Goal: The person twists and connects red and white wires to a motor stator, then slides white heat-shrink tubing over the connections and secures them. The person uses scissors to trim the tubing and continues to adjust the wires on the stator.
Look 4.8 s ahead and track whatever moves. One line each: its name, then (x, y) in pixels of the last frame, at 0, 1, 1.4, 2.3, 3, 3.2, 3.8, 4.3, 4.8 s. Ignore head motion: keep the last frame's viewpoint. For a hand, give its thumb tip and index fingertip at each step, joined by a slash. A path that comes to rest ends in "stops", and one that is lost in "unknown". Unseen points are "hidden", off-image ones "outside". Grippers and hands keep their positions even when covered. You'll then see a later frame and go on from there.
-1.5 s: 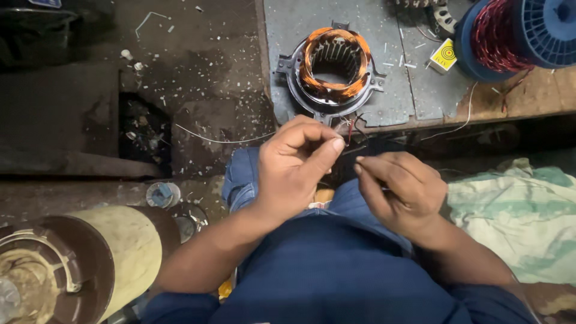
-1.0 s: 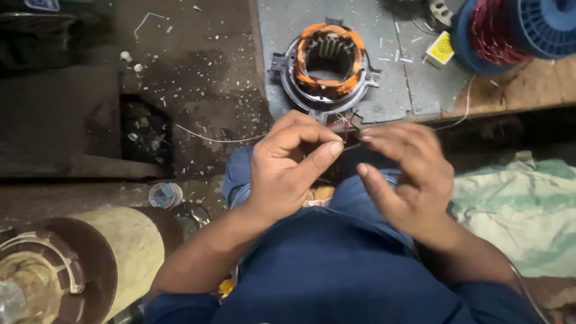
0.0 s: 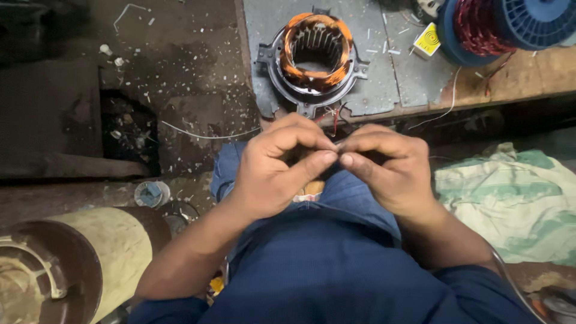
black lead wire with white sleeve: hidden hidden hidden hidden hidden hidden (330, 154) (344, 184) (343, 125)
red lead wire with white sleeve: hidden hidden hidden hidden (306, 130) (303, 134) (305, 142) (302, 136) (302, 136)
left hand: (329, 159)/(329, 150) (322, 155)/(322, 146) (323, 152)/(321, 141) (311, 137)/(309, 134) (271, 123)/(272, 123) (291, 150)/(279, 142) (305, 160)/(291, 158) (311, 219)/(316, 211) (302, 212)/(304, 210)
right hand: (343, 158)/(343, 151) (327, 163)/(335, 162) (336, 145)/(343, 142) (360, 160)/(362, 155) (434, 102)/(435, 107) (411, 72)/(427, 62) (341, 153)/(345, 147) (357, 179)/(355, 173) (354, 104)/(346, 104)

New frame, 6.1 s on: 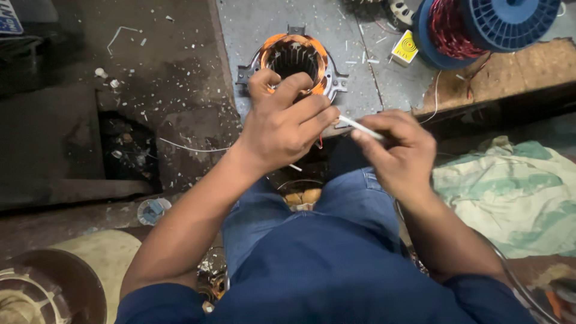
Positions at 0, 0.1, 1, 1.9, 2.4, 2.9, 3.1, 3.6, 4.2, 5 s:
black lead wire with white sleeve: (361, 128) (363, 128) (357, 121) (324, 118) stops
black lead wire with white sleeve: (294, 167) (294, 167) (294, 167) (292, 190) (316, 142) (324, 159) (328, 158) (330, 153) (334, 144) (337, 139)
left hand: (329, 120)/(335, 110) (327, 120)/(334, 109) (321, 110)/(327, 102) (324, 218)/(326, 213) (333, 220)/(338, 216) (315, 125)/(302, 106) (319, 128)/(314, 114) (323, 137)/(325, 126) (319, 136)/(317, 127) (320, 134)/(315, 123)
right hand: (355, 135)/(361, 124) (359, 131)/(367, 122) (370, 131)/(383, 114) (363, 155)/(367, 148) (321, 166)/(318, 163) (345, 177)/(346, 174) (349, 176)/(350, 174) (342, 162)/(346, 151) (347, 144)/(359, 139) (363, 147)/(372, 137)

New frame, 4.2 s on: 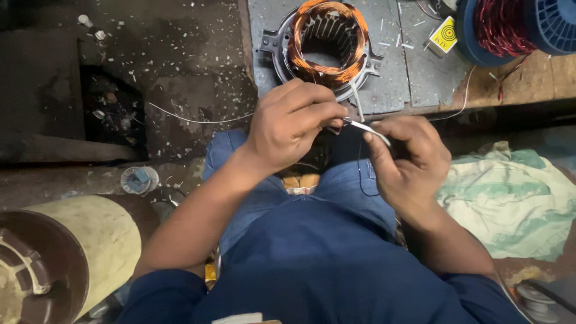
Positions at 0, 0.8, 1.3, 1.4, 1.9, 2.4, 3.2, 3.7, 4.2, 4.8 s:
black lead wire with white sleeve: (357, 102) (357, 102) (369, 102) (381, 88) (381, 65) stops
black lead wire with white sleeve: (368, 131) (373, 126) (388, 86) (393, 58) (379, 103) stops
red lead wire with white sleeve: (341, 121) (341, 121) (341, 121) (341, 121) (341, 121) (327, 137) (328, 162) (360, 142) (358, 126) (370, 122)
left hand: (340, 120)/(341, 110) (343, 117)/(340, 105) (333, 72)/(346, 58) (337, 78)/(340, 56) (316, 152)/(306, 150) (312, 154)/(310, 149) (313, 206)/(315, 202) (322, 168)/(323, 148) (342, 113)/(348, 98) (346, 116)/(351, 106)
right hand: (367, 131)/(381, 128) (381, 136)/(393, 127) (446, 96)/(461, 81) (477, 53)/(493, 36) (329, 165)/(334, 151) (318, 167)/(323, 147) (328, 172)/(326, 167) (356, 121)/(350, 114) (346, 128)/(352, 118) (356, 123)/(362, 116)

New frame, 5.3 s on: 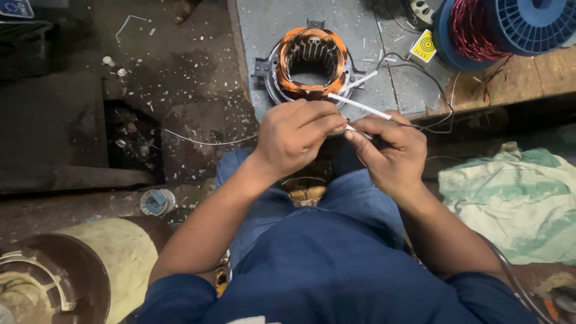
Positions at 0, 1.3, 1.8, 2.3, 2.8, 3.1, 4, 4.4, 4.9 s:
red lead wire with white sleeve: (357, 131) (349, 114) (360, 108) (360, 108) (353, 110) stops
red lead wire with white sleeve: (310, 143) (310, 143) (339, 155) (314, 164) (331, 155) (339, 140) (352, 159) (344, 146) (358, 143)
left hand: (335, 128)/(339, 120) (338, 127)/(337, 120) (357, 219)/(350, 200) (336, 207)/(340, 195) (348, 225)/(356, 219) (317, 161)/(325, 144) (331, 131)/(314, 120) (331, 146)/(337, 128) (331, 141)/(334, 132)
right hand: (349, 136)/(356, 127) (377, 128)/(369, 116) (436, 150)/(422, 110) (418, 135)/(418, 123) (326, 153)/(316, 157) (336, 154)/(332, 150) (342, 159)/(345, 150) (347, 156)/(344, 146) (357, 149)/(361, 139)

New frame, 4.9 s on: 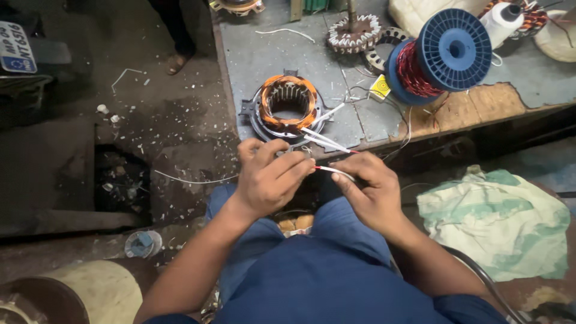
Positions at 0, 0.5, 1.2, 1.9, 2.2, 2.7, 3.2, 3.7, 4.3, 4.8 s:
black lead wire with white sleeve: (328, 113) (328, 113) (328, 113) (328, 113) (328, 113) (328, 113) (328, 113) (324, 116) (320, 118) (313, 122)
black lead wire with white sleeve: (323, 143) (323, 143) (323, 143) (323, 143) (323, 143) (323, 143) (312, 138) (310, 124) (321, 136) (309, 128)
red lead wire with white sleeve: (328, 140) (328, 140) (328, 140) (328, 140) (328, 140) (328, 140) (324, 135) (312, 121) (325, 129) (312, 124)
red lead wire with white sleeve: (337, 172) (340, 172) (338, 167) (333, 155) (318, 153) (322, 153) (322, 132) (314, 118) (328, 127) (316, 124)
left hand: (310, 169)/(312, 161) (312, 172)/(315, 164) (309, 167)/(310, 160) (302, 155)/(301, 149) (298, 153)/(300, 141) (302, 138)/(304, 119) (300, 132)/(299, 125) (303, 131)/(305, 119) (299, 134)/(300, 129) (304, 132)/(302, 130)
right hand: (334, 175)/(336, 166) (335, 174)/(342, 168) (338, 174)/(343, 159) (341, 161)/(346, 156) (334, 165)/(338, 156) (333, 159)/(340, 152) (322, 138)/(331, 129) (326, 122)/(323, 115) (330, 121)/(329, 107) (323, 130)/(321, 116)

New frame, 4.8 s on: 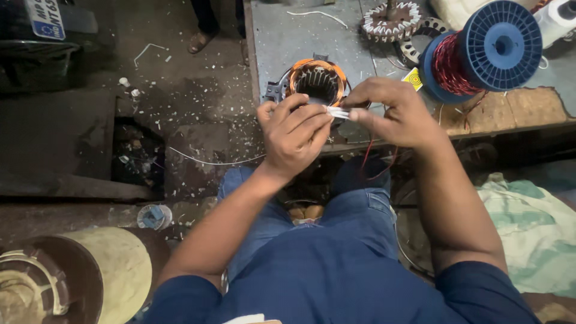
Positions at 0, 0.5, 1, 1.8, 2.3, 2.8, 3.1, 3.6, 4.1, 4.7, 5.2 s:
black lead wire with white sleeve: (339, 111) (335, 108) (332, 110) (330, 109) (329, 109) (349, 100) (349, 99) stops
black lead wire with white sleeve: (339, 115) (334, 110) (331, 112) (329, 111) (328, 111) (349, 101) stops
red lead wire with white sleeve: (339, 112) (334, 109) (330, 111) (328, 110) (328, 110) (349, 100) (350, 99) stops
red lead wire with white sleeve: (339, 113) (334, 109) (331, 111) (329, 109) (329, 109) (349, 100) stops
left hand: (328, 121)/(327, 118) (325, 117)/(322, 105) (321, 116)/(321, 109) (313, 110)/(318, 103) (312, 110)/(309, 101) (330, 112)/(327, 106) (336, 110)/(331, 101) (333, 111)/(328, 111) (334, 113)/(327, 114) (330, 112)/(324, 111) (329, 111)/(324, 109)
right hand: (348, 120)/(348, 105) (347, 110)/(335, 101) (348, 111)/(335, 102) (340, 114)/(338, 105) (340, 117)/(340, 107) (347, 110)/(341, 98) (343, 110)/(340, 100) (429, 56)/(434, 52) (381, 131)/(386, 126) (365, 93)/(370, 82) (362, 80)/(364, 70)

